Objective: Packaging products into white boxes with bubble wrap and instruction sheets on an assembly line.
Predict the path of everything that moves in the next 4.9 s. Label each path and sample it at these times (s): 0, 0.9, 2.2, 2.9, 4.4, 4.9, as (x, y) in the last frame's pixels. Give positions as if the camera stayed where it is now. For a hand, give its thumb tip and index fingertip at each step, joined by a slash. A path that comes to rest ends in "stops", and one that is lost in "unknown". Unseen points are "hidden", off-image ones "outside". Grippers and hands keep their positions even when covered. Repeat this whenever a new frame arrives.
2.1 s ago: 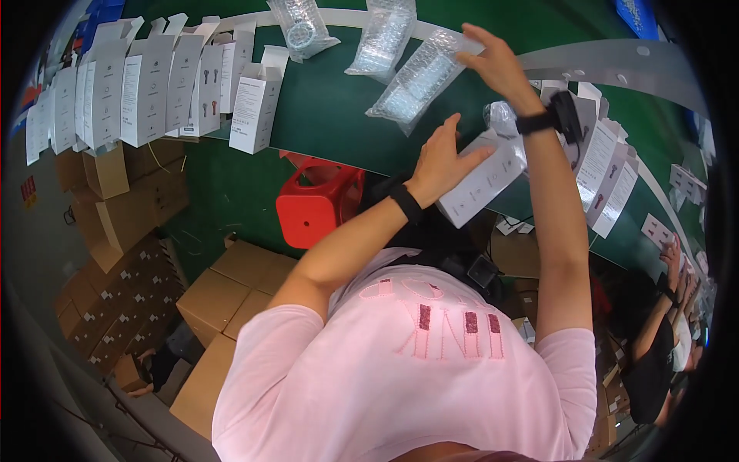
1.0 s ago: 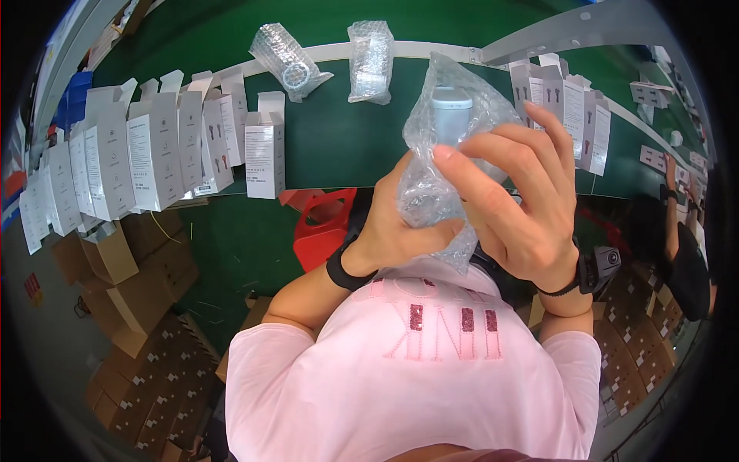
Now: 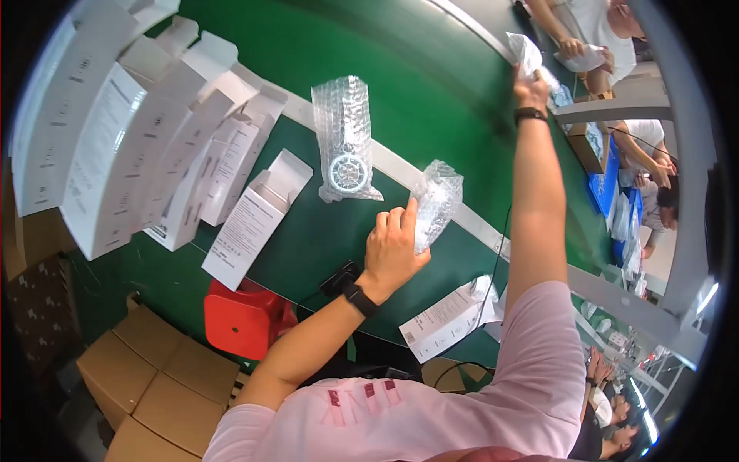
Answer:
bubble-wrapped blue handheld fan: (434, 202) (515, 406) (488, 388) (483, 373) hidden hidden
white product box: (448, 321) hidden (426, 350) (445, 400) (454, 387) (482, 403)
small clear bag with cable: (483, 289) (483, 289) (483, 289) (483, 289) (488, 389) hidden
left hand: (427, 247)/(418, 200) (436, 451)/(469, 362) (440, 344)/(433, 302) (445, 415)/(470, 318) (459, 421)/(473, 350) (464, 433)/(503, 375)
right hand: (545, 70)/(539, 60) (536, 423)/(562, 441) (521, 365)/(508, 346) (538, 332)/(514, 327) (519, 402)/(526, 394) outside/(466, 434)

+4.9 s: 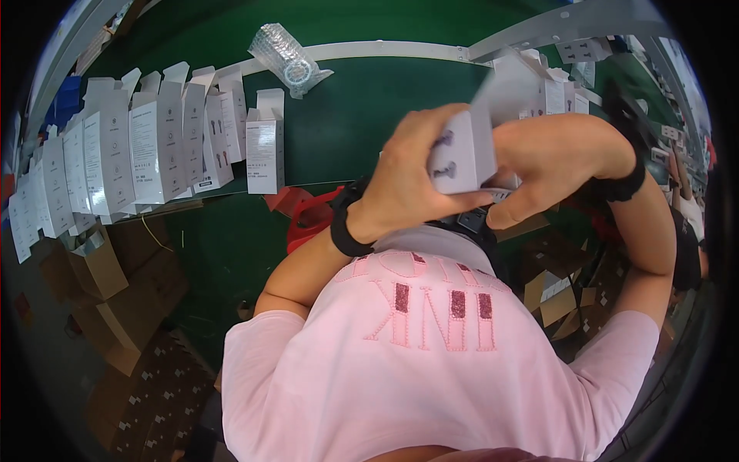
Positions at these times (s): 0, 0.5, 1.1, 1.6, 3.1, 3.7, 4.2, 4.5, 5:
bubble-wrapped blue handheld fan: (286, 60) (286, 60) (286, 60) (286, 60) (286, 60) (279, 56) (351, 54) (346, 49) (450, 129)
white product box: (464, 150) (475, 202) (498, 198) (618, 160) (610, 137) hidden hidden hidden hidden
white product box: hidden hidden hidden hidden (422, 153) (389, 154) stops
left hand: (477, 195)/(456, 112) (483, 209)/(475, 138) (510, 198)/(497, 131) (583, 125)/(555, 63) (402, 113)/(409, 128) (333, 114)/(307, 106) (337, 127)/(297, 82) (347, 133)/(309, 90) (425, 177)/(413, 122)
right hand: (508, 217)/(467, 185) (510, 166)/(486, 101) (518, 207)/(512, 154) (634, 172)/(640, 176) (487, 90)/(479, 67) (282, 71)/(303, 45) (379, 11)/outside (407, 61)/outside (481, 87)/(455, 57)

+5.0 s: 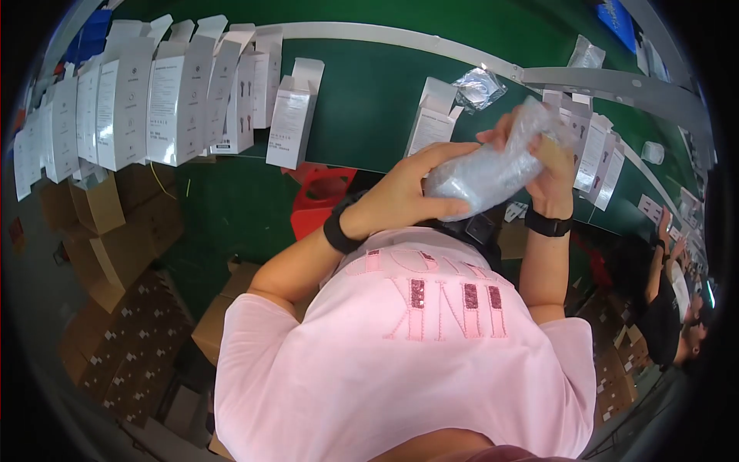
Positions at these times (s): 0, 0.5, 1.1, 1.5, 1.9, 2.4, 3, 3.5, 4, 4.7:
bubble-wrapped blue handheld fan: (497, 167) (504, 71) (442, 146) (359, 123) (382, 118) hidden hidden hidden hidden hidden
white product box: (432, 125) (456, 154) (425, 187) (357, 159) (389, 164) (425, 207) (418, 238) (425, 229) (428, 232) (444, 219)
small clear bag with cable: (478, 88) (478, 88) (478, 88) (474, 91) (484, 91) (456, 139) (486, 206) (473, 184) (456, 175) hidden
left hand: (456, 202)/(458, 142) (430, 107)/(433, 117) (418, 123)/(443, 133) (310, 106)/(344, 94) (332, 94)/(373, 94) (400, 97)/(464, 136) (424, 130)/(474, 175) (416, 132)/(468, 171) (425, 130)/(474, 164) (425, 246)/(427, 147)
right hand: (540, 138)/(519, 90) (559, 53)/(550, 43) (466, 151)/(459, 138) (477, 82)/(497, 61) (486, 74)/(489, 74) (477, 109)/(485, 102) (491, 250)/(452, 185) (491, 174)/(461, 168) (473, 219)/(461, 177) (482, 173)/(477, 100)

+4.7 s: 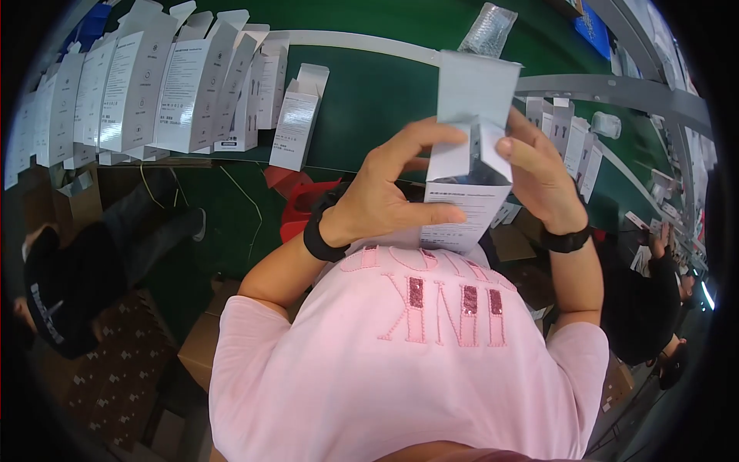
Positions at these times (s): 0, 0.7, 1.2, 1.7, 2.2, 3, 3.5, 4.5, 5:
white product box: (465, 194) (471, 203) (608, 222) (602, 200) (612, 195) stops
bubble-wrapped blue handheld fan: (487, 30) (487, 30) (448, 18) (481, 56) (591, 167) (568, 138) outside hidden hidden
bubble-wrapped blue handheld fan: (606, 125) (606, 125) (606, 125) (606, 125) (606, 125) (606, 125) (606, 125) (606, 125) (591, 94)
left hand: (452, 219)/(453, 128) (475, 202)/(476, 140) (470, 15)/outside (472, 28)/(467, 31) (522, 118)/(534, 120) (510, 148)/(542, 168) outside (566, 67)/(567, 50) (545, 65)/(550, 55)
right hand: (499, 148)/(484, 95) (501, 206)/(492, 160) (620, 227)/(635, 228) (607, 197)/(617, 206) (601, 197)/(622, 178) (571, 154)/(592, 143) (593, 173)/(610, 158) (582, 202)/(594, 193) (583, 198)/(596, 189)

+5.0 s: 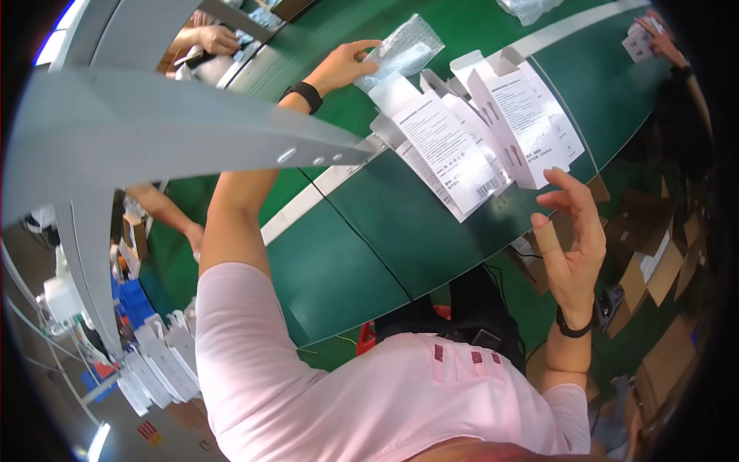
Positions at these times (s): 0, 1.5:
bubble-wrapped blue handheld fan: (398, 52) (215, 362)
left hand: (377, 68)/(375, 45) (265, 384)/(250, 341)
right hand: (535, 219)/(550, 174) (212, 363)/(164, 339)

